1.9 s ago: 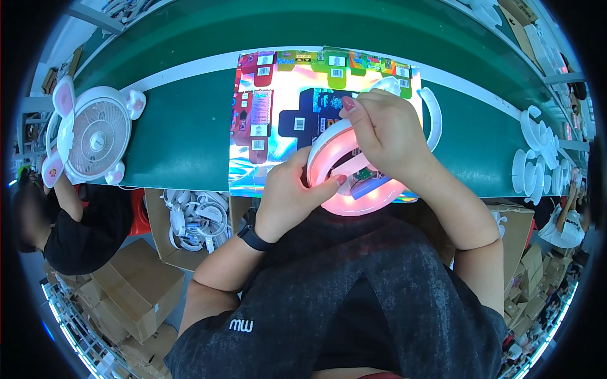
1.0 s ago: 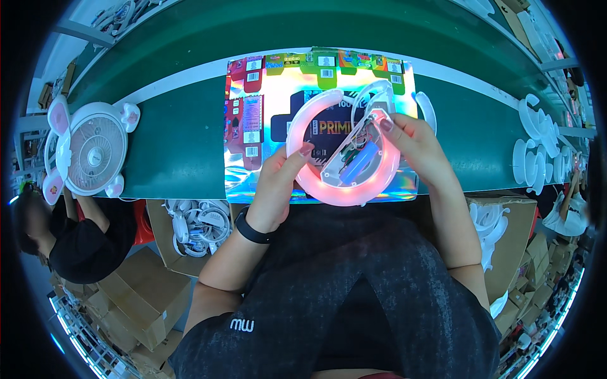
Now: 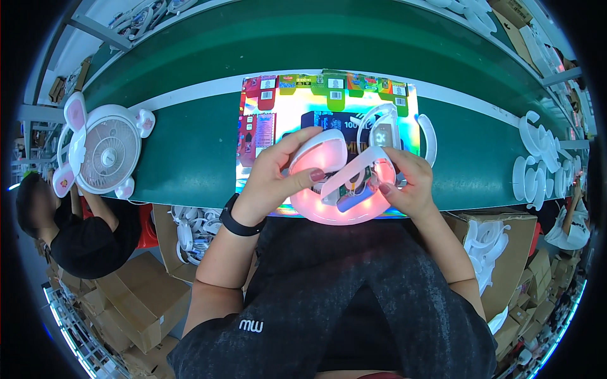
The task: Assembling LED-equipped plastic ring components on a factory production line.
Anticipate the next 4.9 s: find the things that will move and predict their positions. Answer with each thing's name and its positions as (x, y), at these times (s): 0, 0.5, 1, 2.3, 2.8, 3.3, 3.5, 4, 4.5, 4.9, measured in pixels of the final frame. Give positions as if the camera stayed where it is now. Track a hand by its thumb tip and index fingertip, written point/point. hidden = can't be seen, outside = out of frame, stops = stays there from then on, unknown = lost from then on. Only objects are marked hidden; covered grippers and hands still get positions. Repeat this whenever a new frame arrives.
glowing pink LED ring with diffuser: (341, 178) (341, 189) (341, 194) (329, 174) (327, 179) (327, 55) (339, 29) (516, 98) stops
white ring housing with clock display: (396, 137) (396, 137) (396, 137) (396, 137) (398, 142) (408, 35) (363, 12) (386, 11) stops
left hand: (323, 175)/(319, 130) (346, 200)/(330, 141) (344, 191)/(330, 156) (307, 147)/(303, 138) (306, 149)/(303, 152) (299, 31)/(298, 48) (305, 18)/(310, 31) (316, 107)/(319, 99) (300, 198)/(301, 186) (320, 153)/(318, 135)
right hand: (372, 184)/(381, 148) (363, 207)/(375, 160) (355, 212)/(370, 166) (423, 139)/(434, 127) (435, 132)/(432, 136) (426, 39)/(436, 36) (371, 28)/(376, 8) (390, 68)/(388, 46) (393, 110)/(399, 98) (396, 108)/(402, 101)

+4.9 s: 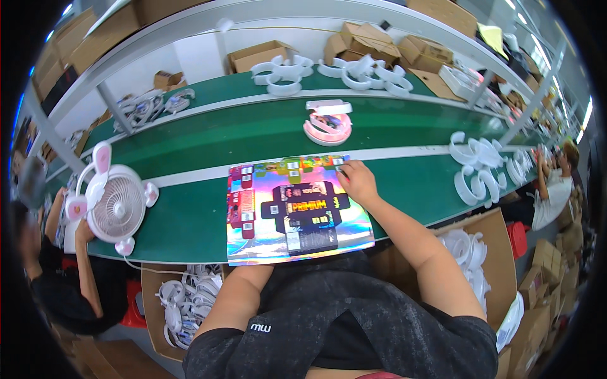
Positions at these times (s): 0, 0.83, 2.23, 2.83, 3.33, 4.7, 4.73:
left hand: (291, 227)/(286, 214) (262, 276)/(268, 264) (415, 276)/(419, 269) (417, 276)/(421, 270) (417, 278)/(421, 271) (433, 233)/(431, 235) (433, 233)/(431, 235)
right hand: (338, 175)/(342, 170) (462, 249)/(470, 249) (438, 246)/(446, 248) (448, 239)/(449, 247) (454, 246)/(449, 255) (474, 254)/(460, 251) (474, 254)/(460, 251)

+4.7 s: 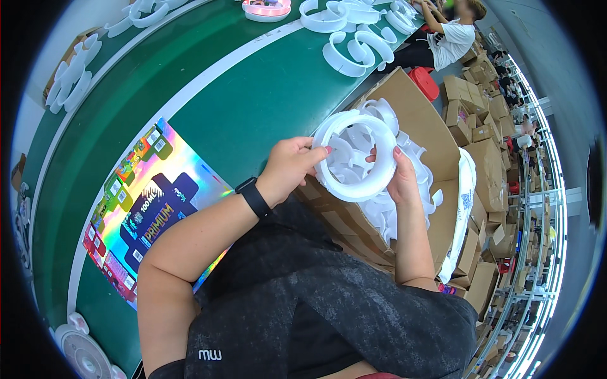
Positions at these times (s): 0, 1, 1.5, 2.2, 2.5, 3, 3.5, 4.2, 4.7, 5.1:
bunch of white C-shaped diffusers: (356, 155) (359, 154) (383, 171) (399, 149) (396, 182) (361, 148) hidden hidden hidden hidden
bunch of white C-shaped diffusers: hidden hidden hidden hidden hidden hidden hidden hidden (395, 139) (388, 186)
left hand: (328, 149)/(328, 148) (326, 148)/(326, 142) (339, 170)/(340, 152) (384, 165)/(378, 146) (384, 185)/(384, 163) (341, 124)/(343, 129) (358, 219)/(344, 206) (358, 229)/(339, 217) (377, 203)/(364, 181) (395, 166)/(375, 163)
right hand: (397, 147)/(376, 146) (400, 156)/(391, 143) (430, 175)/(417, 144) (421, 175)/(421, 158) (411, 173)/(413, 152) (451, 163)/(439, 160) (405, 169)/(408, 160) (334, 122)/(334, 129) (419, 137)/(412, 134) (423, 160)/(398, 160)

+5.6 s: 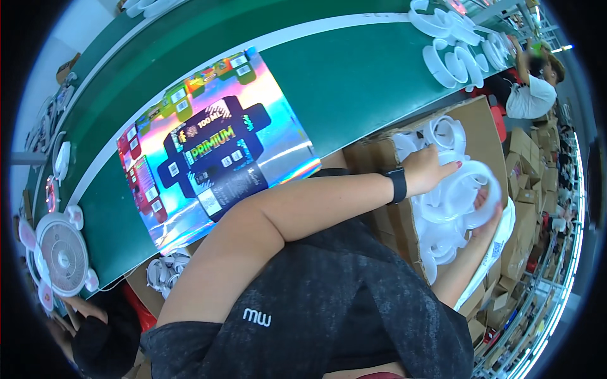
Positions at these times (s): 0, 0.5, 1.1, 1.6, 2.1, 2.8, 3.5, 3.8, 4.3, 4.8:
white C-shaped diffuser: hidden hidden (448, 136) (491, 197) hidden hidden hidden hidden hidden hidden
bunch of white C-shaped diffusers: hidden hidden hidden hidden hidden (447, 138) (443, 197) (448, 193) (449, 188) hidden
left hand: (457, 167)/(434, 160) (435, 207)/(433, 175) (422, 221)/(412, 200) (424, 218)/(415, 200) (423, 215)/(413, 199) (449, 189)/(439, 155) (451, 169)/(431, 170) (450, 160)/(431, 165) (446, 159)/(435, 151) (445, 173)/(434, 132)
right hand: (499, 198)/(486, 187) (498, 204)/(500, 205) (436, 146)/(442, 147) (496, 192)/(494, 200) (437, 131)/(440, 127) (468, 137)/(460, 132) (471, 200)/(458, 185) (467, 207)/(457, 185) (485, 203)/(476, 194) (493, 205)/(491, 206)

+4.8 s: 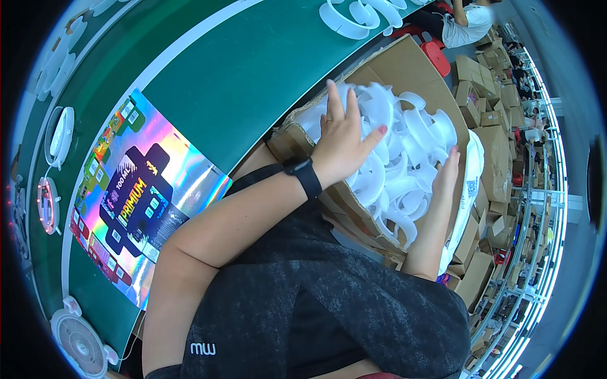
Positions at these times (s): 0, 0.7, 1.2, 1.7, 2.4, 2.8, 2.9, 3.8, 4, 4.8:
pink ring with exposed LEDs: (48, 206) (48, 206) (48, 206) (48, 206) (48, 206) (48, 206) (48, 206) (48, 206) (48, 206) (81, 80)
white ring housing with clock display: (60, 136) (60, 136) (60, 136) (60, 136) (60, 136) (60, 136) (60, 136) (60, 136) (60, 136) outside
white C-shaped diffuser: hidden (343, 103) (419, 109) (420, 109) hidden hidden hidden hidden hidden hidden
bunch of white C-shaped diffusers: hidden hidden hidden (314, 126) (401, 123) (401, 121) (404, 120) (394, 73) hidden hidden
left hand: (380, 136)/(353, 95) (346, 216)/(317, 206) (345, 218)/(317, 208) (349, 216)/(321, 205) (373, 164)/(361, 111) (373, 144)/(356, 118) (375, 143)/(357, 110) (383, 93)/(371, 88) (393, 154)/(372, 122) (162, 62)/(152, 49)
right hand: (453, 146)/(453, 146) (331, 118)/(338, 98) (409, 91)/(410, 87) (327, 147)/(318, 142) (414, 138)/(417, 126) (417, 136)/(424, 127) (426, 136)/(435, 126) (439, 151)/(440, 115) (462, 129)/(471, 123) (206, 11)/outside

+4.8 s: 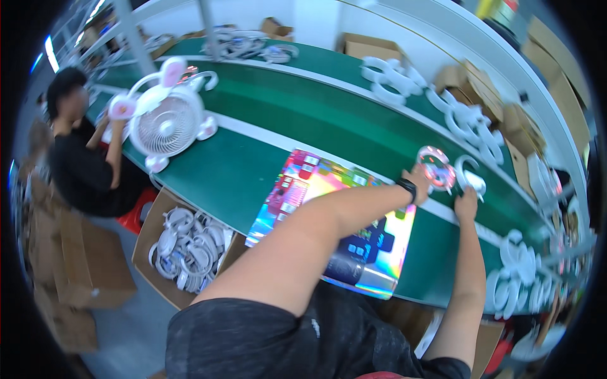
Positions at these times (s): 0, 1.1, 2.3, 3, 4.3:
pink ring with exposed LEDs: (435, 169) (312, 221) (322, 236) (320, 237) (317, 239)
white ring housing with clock display: (470, 179) (388, 218) (389, 225) stops
left hand: (425, 196)/(428, 180) (279, 248)/(280, 236) (321, 246)/(324, 238) (316, 241)/(327, 235) (317, 243)/(320, 235)
right hand: (458, 197)/(467, 187) (420, 207)/(427, 197) (332, 259)/(333, 246) (330, 255)/(334, 246) (329, 248)/(331, 244)

